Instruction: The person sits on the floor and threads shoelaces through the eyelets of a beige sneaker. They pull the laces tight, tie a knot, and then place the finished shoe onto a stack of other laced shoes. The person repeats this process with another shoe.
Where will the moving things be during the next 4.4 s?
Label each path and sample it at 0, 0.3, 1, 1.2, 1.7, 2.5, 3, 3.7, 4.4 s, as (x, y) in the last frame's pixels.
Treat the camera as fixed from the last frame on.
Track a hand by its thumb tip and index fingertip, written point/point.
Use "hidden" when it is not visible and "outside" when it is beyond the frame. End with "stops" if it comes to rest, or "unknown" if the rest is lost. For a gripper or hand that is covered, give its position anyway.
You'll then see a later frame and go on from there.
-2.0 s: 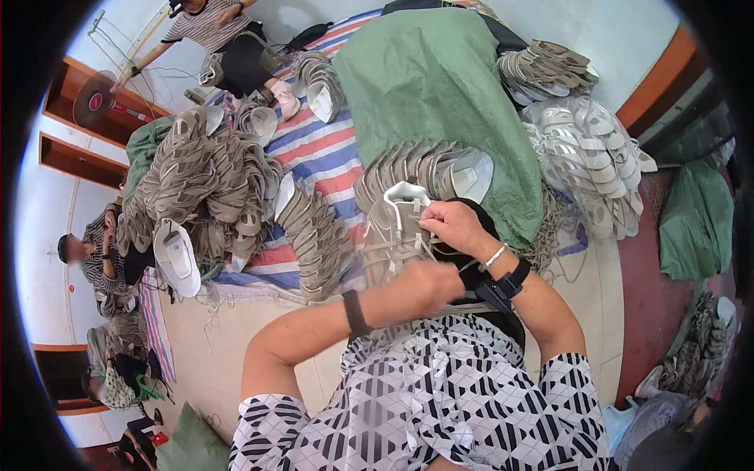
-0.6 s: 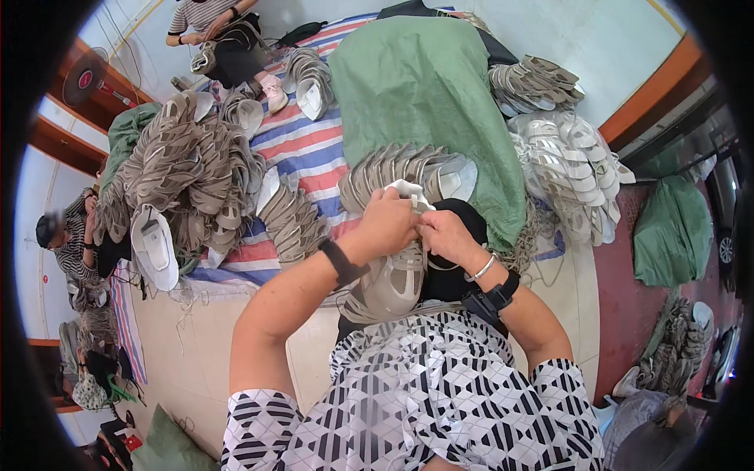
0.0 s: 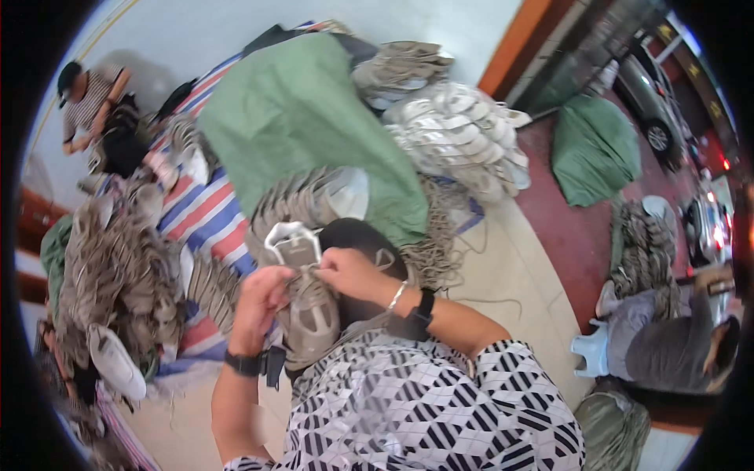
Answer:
left hand: (278, 269)/(291, 275) (240, 263)/(254, 257) (146, 317)/(153, 307) (209, 278)/(222, 273) (266, 264)/(268, 256) (267, 274)/(268, 272) (267, 261)/(273, 261) (177, 265)/(173, 258) (235, 289)/(235, 282)
right hand: (320, 275)/(329, 274) (330, 284)/(334, 278) (494, 199)/(492, 210) (432, 210)/(427, 217) (319, 268)/(327, 261) (336, 298)/(335, 287) (348, 305)/(352, 300) (338, 280)/(349, 280) (356, 239)/(353, 236)

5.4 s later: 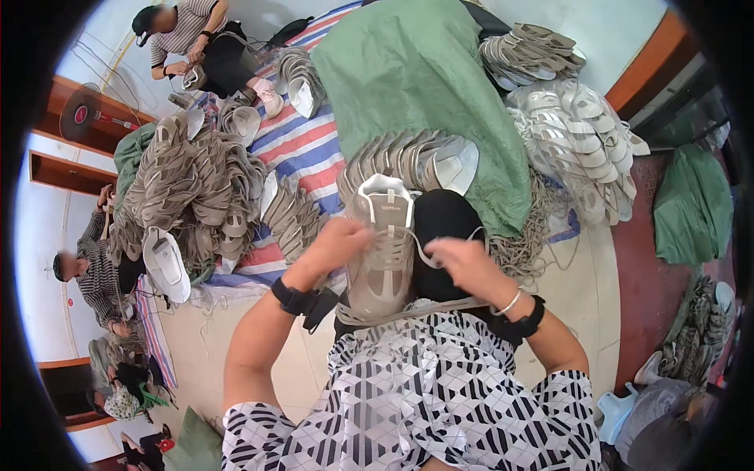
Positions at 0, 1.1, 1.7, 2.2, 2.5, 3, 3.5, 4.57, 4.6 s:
left hand: (372, 234)/(365, 242) (344, 222)/(345, 208) (356, 230)/(357, 233) (382, 247)/(385, 234) (382, 241)/(379, 234) (383, 231)/(380, 224) (390, 246)/(404, 234) (374, 247)/(376, 227) (373, 243)/(372, 224)
right hand: (440, 255)/(429, 246) (419, 233)/(423, 233) (421, 234)/(420, 228) (420, 232)/(423, 231) (401, 208)/(407, 212) (407, 246)/(411, 245) (418, 234)/(415, 231) (410, 245)/(415, 237) (408, 245)/(413, 238)

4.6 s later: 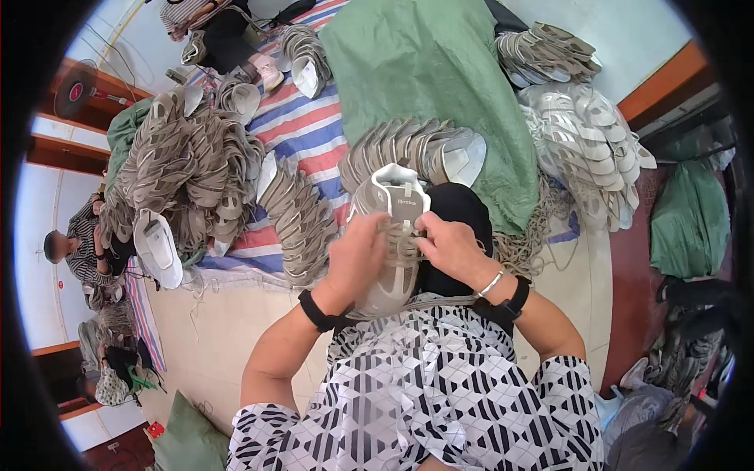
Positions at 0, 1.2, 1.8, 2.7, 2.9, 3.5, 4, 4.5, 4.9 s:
beige sneaker upper: (392, 243) (388, 245) (388, 245) (389, 243) (387, 244) (388, 243) (389, 242) (391, 240) (376, 239)
left hand: (381, 237)/(383, 217) (388, 215)/(388, 211) (391, 227)/(389, 223) (348, 214)/(353, 206) (339, 247)/(347, 238) (368, 236)/(359, 229) (339, 234)/(347, 257) (246, 218)/(248, 223) (209, 250)/(210, 246)
right hand: (418, 240)/(424, 234) (417, 231)/(417, 225) (419, 227)/(420, 227) (426, 226)/(432, 231) (441, 219)/(443, 226) (465, 198)/(465, 205) (446, 220)/(448, 214) (474, 233)/(474, 237) (475, 220)/(466, 226)

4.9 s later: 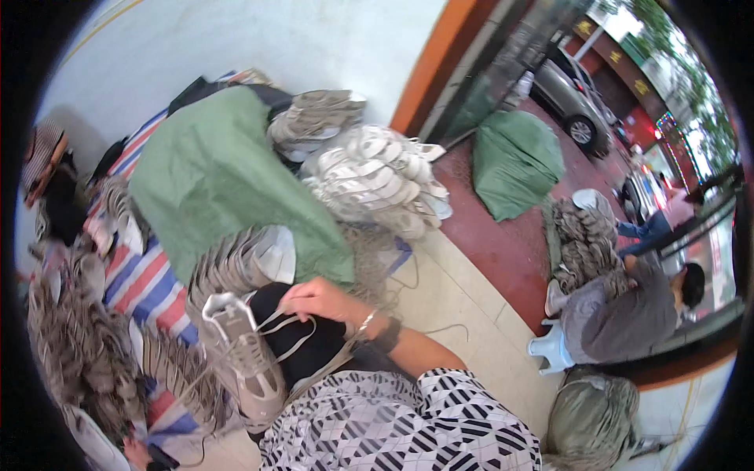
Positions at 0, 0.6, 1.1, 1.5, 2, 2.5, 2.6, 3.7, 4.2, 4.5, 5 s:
beige shoelace: (250, 346) (248, 346) (246, 349) (247, 350) (250, 349) (246, 354) (246, 356) (252, 337) (243, 337) (236, 338) (244, 341)
left hand: (132, 429)/(130, 424) (226, 347)/(231, 356) (223, 340)/(226, 352) (232, 353)/(237, 363) (234, 342)/(227, 348) (222, 352)/(218, 333) (221, 352)/(221, 335) (234, 357)/(223, 354) (220, 328)/(223, 321) (242, 316)/(254, 310) (122, 357)/(129, 351)
right hand: (289, 306)/(287, 314) (256, 315)/(251, 317) (236, 331)/(234, 335) (238, 333)/(231, 334) (241, 336)/(235, 338) (239, 343)/(235, 343) (236, 345)/(236, 344) (325, 190)/(328, 195) unknown

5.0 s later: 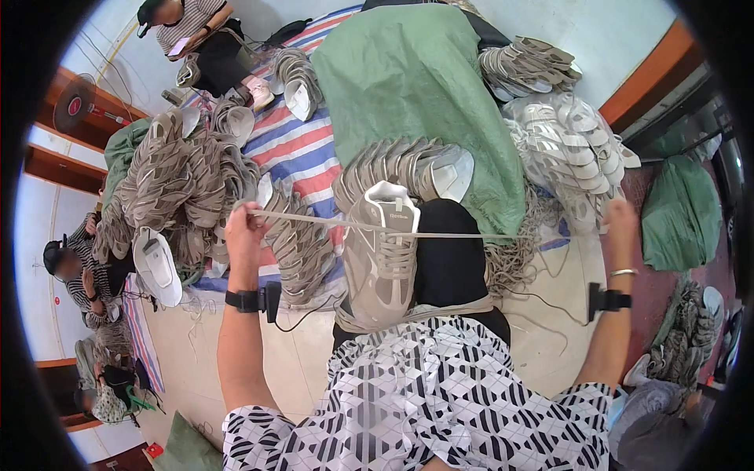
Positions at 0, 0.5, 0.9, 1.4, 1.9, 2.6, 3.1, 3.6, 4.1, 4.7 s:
beige sneaker upper: (382, 257) (379, 257) (382, 256) (378, 257) (387, 262) (378, 261) (396, 276) (383, 259) stops
left hand: (240, 206)/(251, 203) (279, 221)/(282, 226) (361, 237)/(362, 239) (365, 232)/(363, 239) (363, 227)/(361, 223) (370, 232)/(364, 224) (367, 152)/(377, 151) (336, 190)/(353, 201) (274, 191)/(289, 193) (355, 240)/(353, 248)
right hand: (611, 205)/(607, 203) (420, 236)/(422, 237) (423, 232)/(428, 235) (419, 234)/(420, 235) (409, 228)/(411, 219) (388, 231)/(389, 222) (379, 192)/(369, 195) (513, 156)/(507, 155) (484, 182)/(483, 183) (426, 235)/(429, 235)

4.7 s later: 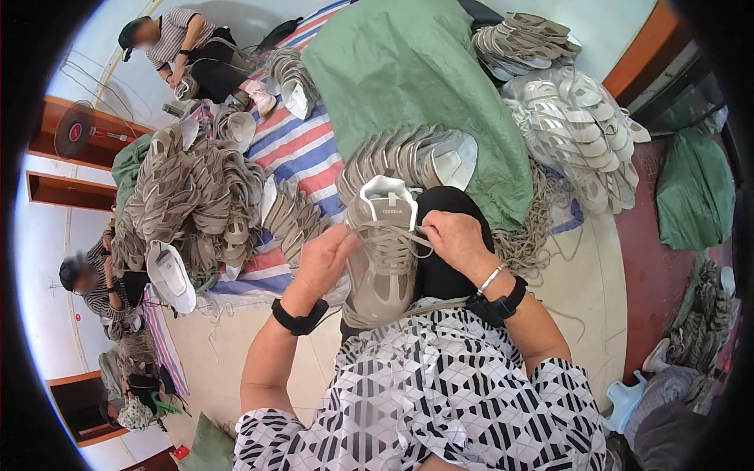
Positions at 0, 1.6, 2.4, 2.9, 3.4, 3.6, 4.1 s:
left hand: (353, 236)/(353, 245) (355, 217)/(364, 222) (351, 210)/(359, 212) (361, 213)/(367, 221) (370, 217)/(370, 227) stops
right hand: (427, 227)/(431, 226) (422, 218)/(415, 210) (444, 171)/(446, 168) (434, 226)/(441, 223) (412, 208)/(410, 204) (389, 214)/(388, 211) (391, 221)/(381, 217)

